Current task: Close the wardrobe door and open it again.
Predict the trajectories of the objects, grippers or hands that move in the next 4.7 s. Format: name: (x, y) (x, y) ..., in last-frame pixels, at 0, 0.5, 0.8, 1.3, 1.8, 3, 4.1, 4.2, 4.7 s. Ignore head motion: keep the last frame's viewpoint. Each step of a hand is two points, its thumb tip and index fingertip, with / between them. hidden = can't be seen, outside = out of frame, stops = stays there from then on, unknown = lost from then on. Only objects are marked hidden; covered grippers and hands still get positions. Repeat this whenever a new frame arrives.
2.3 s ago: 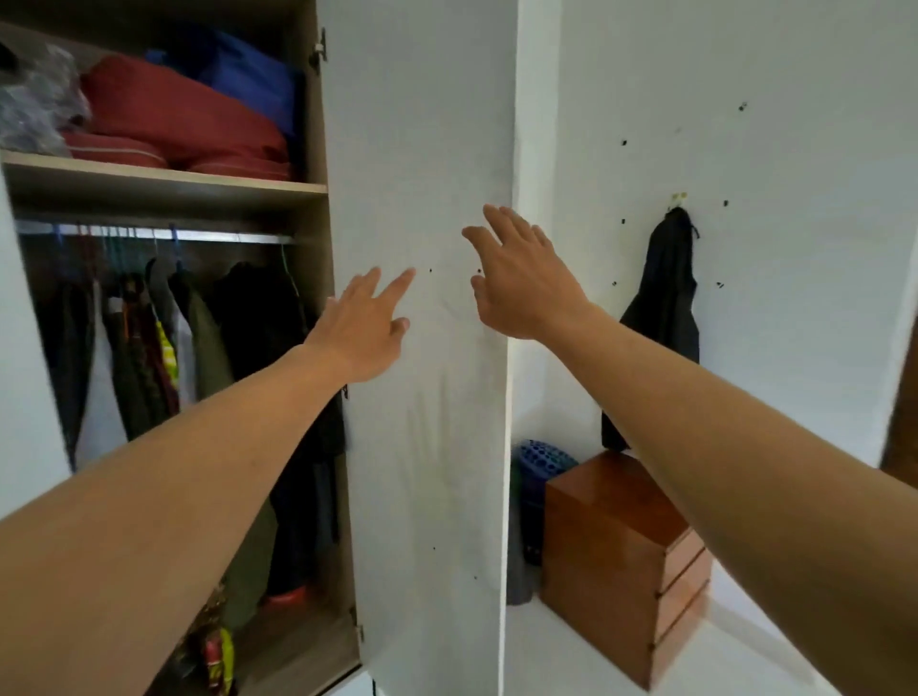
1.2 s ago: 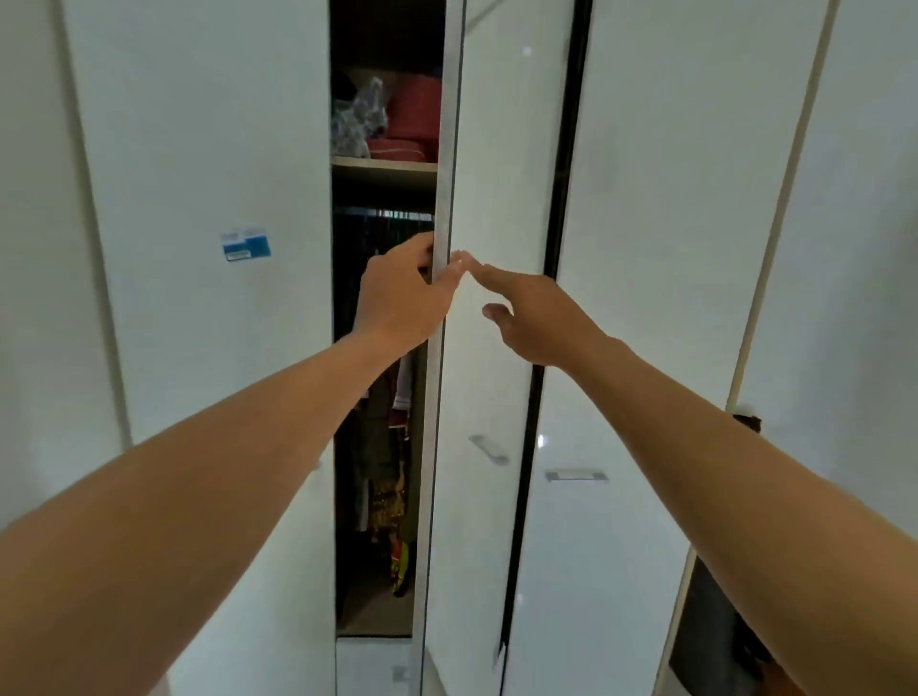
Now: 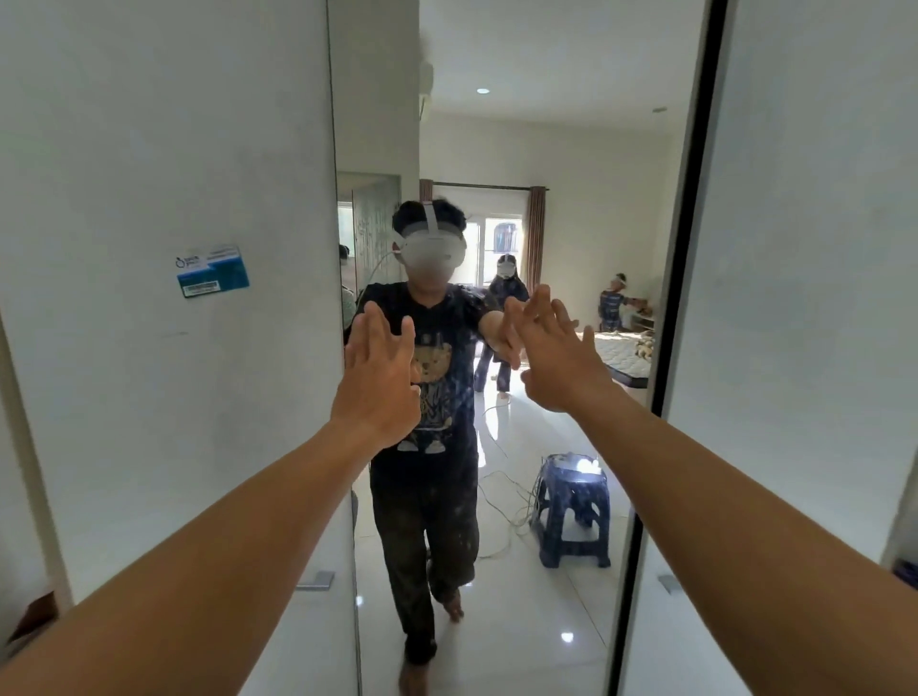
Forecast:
mirrored wardrobe door: (505, 352) (484, 361) (466, 434) stops
plain white wardrobe door: (810, 352) (810, 352) (810, 352) (810, 352) (785, 521) outside outside outside outside
left hand: (409, 380)/(405, 313) (442, 381)/(443, 322) (574, 416)/(576, 369) (690, 546)/(664, 491) (680, 520)/(662, 514) outside outside outside outside/(877, 490)
right hand: (528, 369)/(516, 295) (568, 385)/(543, 319) (686, 440)/(662, 388) (751, 590)/(720, 538) (756, 639)/(712, 588) outside outside outside outside

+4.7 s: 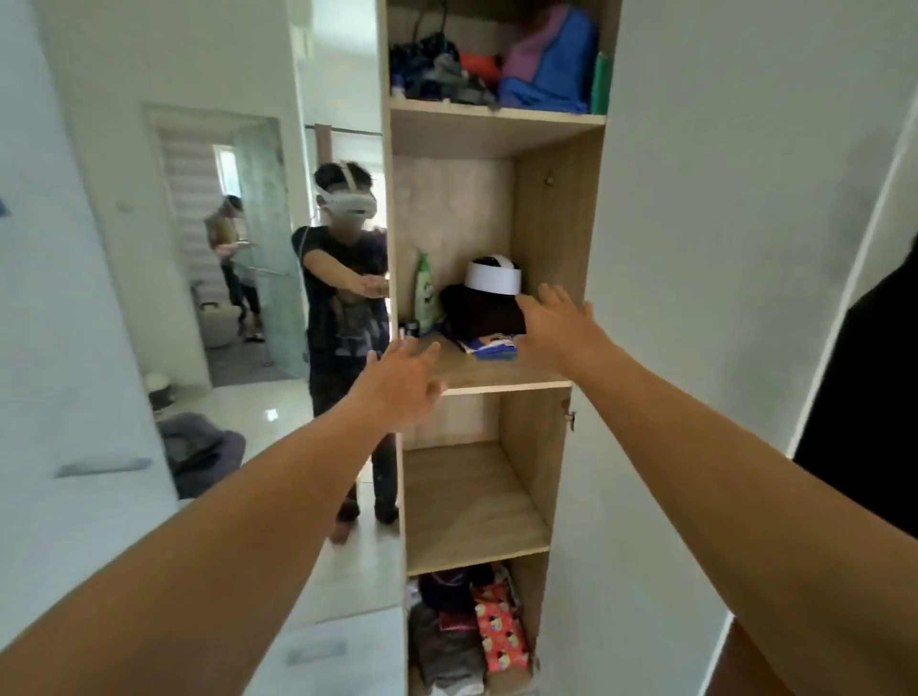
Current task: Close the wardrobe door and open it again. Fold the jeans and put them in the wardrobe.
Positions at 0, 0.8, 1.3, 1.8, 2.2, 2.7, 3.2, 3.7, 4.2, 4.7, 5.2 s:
right hand: (521, 339)/(523, 300) outside unknown

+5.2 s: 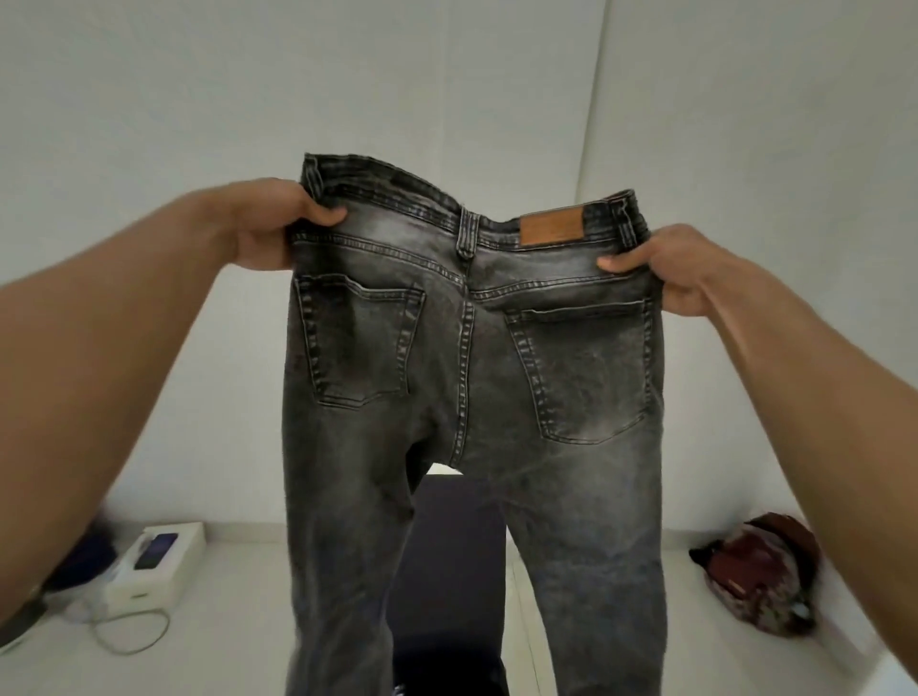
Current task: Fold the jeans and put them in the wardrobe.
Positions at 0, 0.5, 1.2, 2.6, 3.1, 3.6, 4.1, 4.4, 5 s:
faded dark grey jeans: (470, 431) (445, 424) (410, 455) (467, 421) (484, 409) (456, 402) (466, 386) (465, 413) (448, 448)
left hand: (341, 221)/(363, 222) (357, 205)/(338, 214) (292, 236)/(314, 226) (441, 80)/(542, 169) (452, 220)/(419, 247) (488, 140)/(475, 153) (464, 140)/(462, 184) (434, 189)/(414, 193) (379, 223)/(392, 264)
right hand: (599, 275)/(590, 261) (569, 273)/(575, 266) (555, 284)/(563, 286) (478, 199)/(477, 194) (573, 177)/(547, 158) (554, 227)/(543, 214) (527, 235)/(511, 240) (543, 262)/(512, 275) (523, 272)/(502, 267)

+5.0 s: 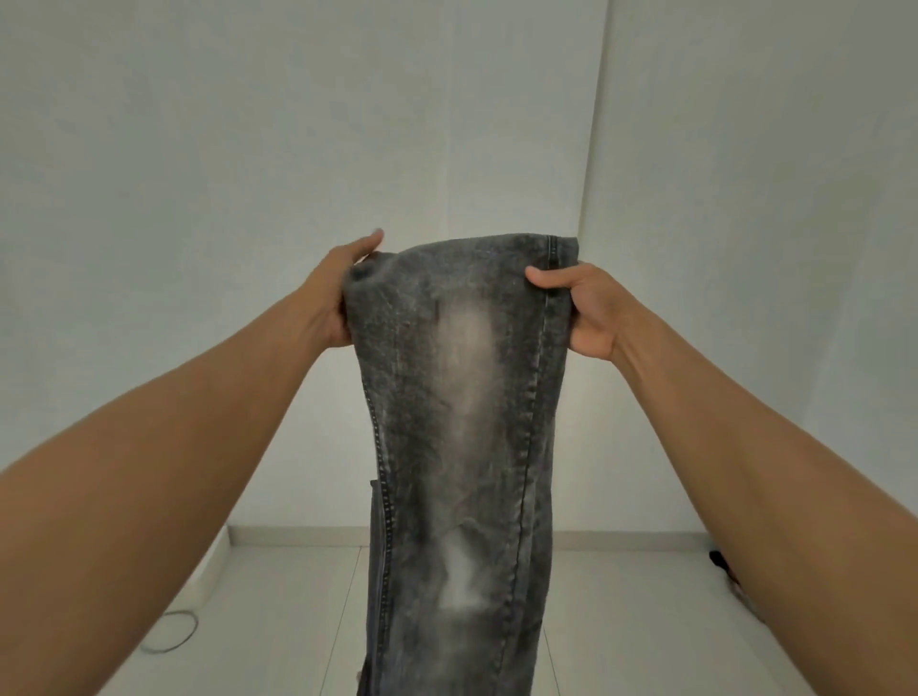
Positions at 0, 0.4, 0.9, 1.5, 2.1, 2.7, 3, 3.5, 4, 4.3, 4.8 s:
faded dark grey jeans: (459, 445) (469, 431) (441, 446) (457, 447) (460, 447) (457, 440) (447, 438) (453, 398) (451, 394) (455, 393) (455, 381)
left hand: (392, 239)/(404, 276) (404, 274)/(400, 287) (399, 266)/(329, 266) (422, 261)/(371, 236) (431, 256)/(399, 249) (420, 245)/(366, 220) (410, 257)/(351, 202) (397, 247)/(362, 176) (414, 232)/(418, 176) (405, 249)/(409, 189) (417, 240)/(427, 188)
right hand: (526, 280)/(506, 276) (528, 271)/(508, 286) (505, 299)/(491, 298) (522, 256)/(507, 278) (522, 256)/(507, 268) (507, 255)/(493, 270) (502, 273)/(491, 259) (491, 237)/(489, 235) (505, 246)/(503, 237) (509, 250)/(504, 235) (528, 228)/(533, 212)

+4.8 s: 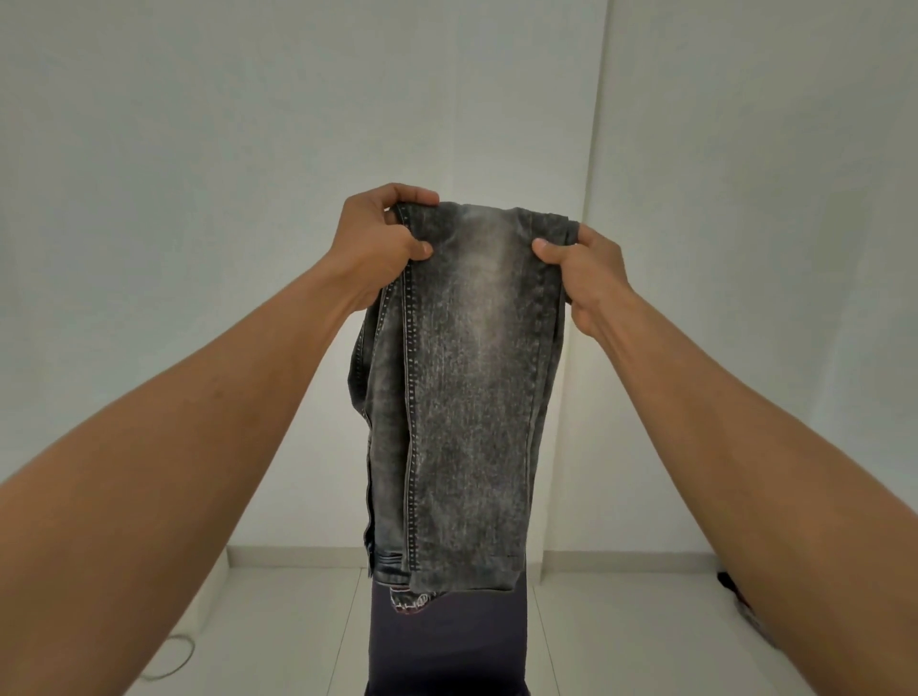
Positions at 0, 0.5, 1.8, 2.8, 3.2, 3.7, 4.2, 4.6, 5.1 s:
faded dark grey jeans: (462, 395) (470, 390) (477, 435) outside outside outside outside outside outside
left hand: (426, 259)/(435, 210) (422, 239)/(378, 166) (442, 379)/(438, 363) outside outside outside outside outside outside
right hand: (531, 248)/(536, 233) (515, 275)/(533, 212) (510, 414)/(511, 398) (496, 683)/(493, 663) outside outside outside outside outside

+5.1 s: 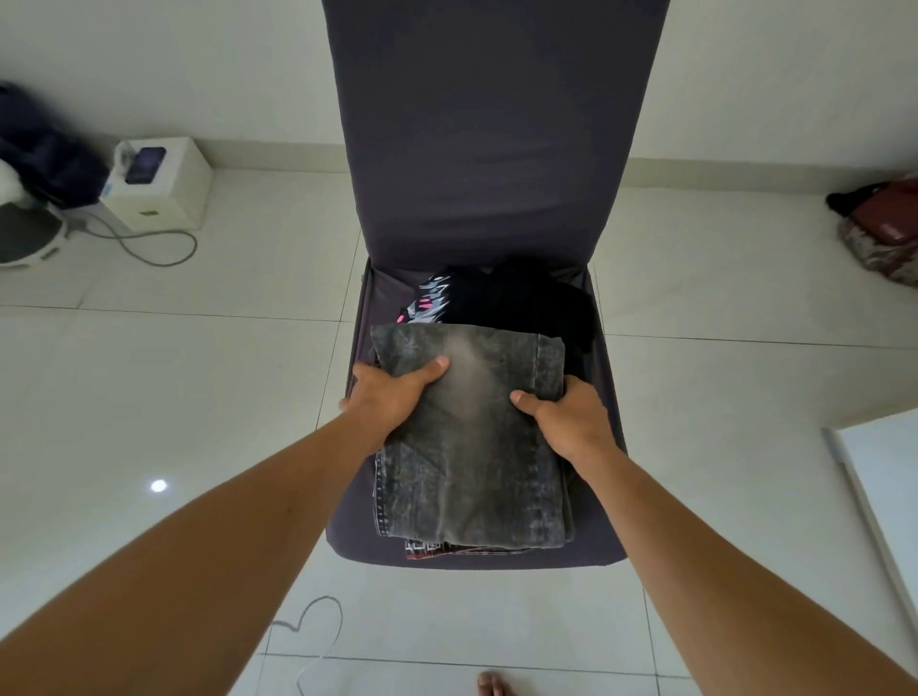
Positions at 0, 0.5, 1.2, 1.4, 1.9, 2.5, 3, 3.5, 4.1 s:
faded dark grey jeans: (470, 438) (469, 439) (503, 422) (666, 440) hidden hidden hidden hidden hidden
left hand: (451, 348)/(386, 363) (426, 362)/(386, 346) (447, 276)/(428, 281) (590, 228)/(581, 290) unknown
right hand: (506, 387)/(538, 384) (517, 392)/(549, 364) (609, 349)/(594, 349) (897, 303)/(765, 342) unknown

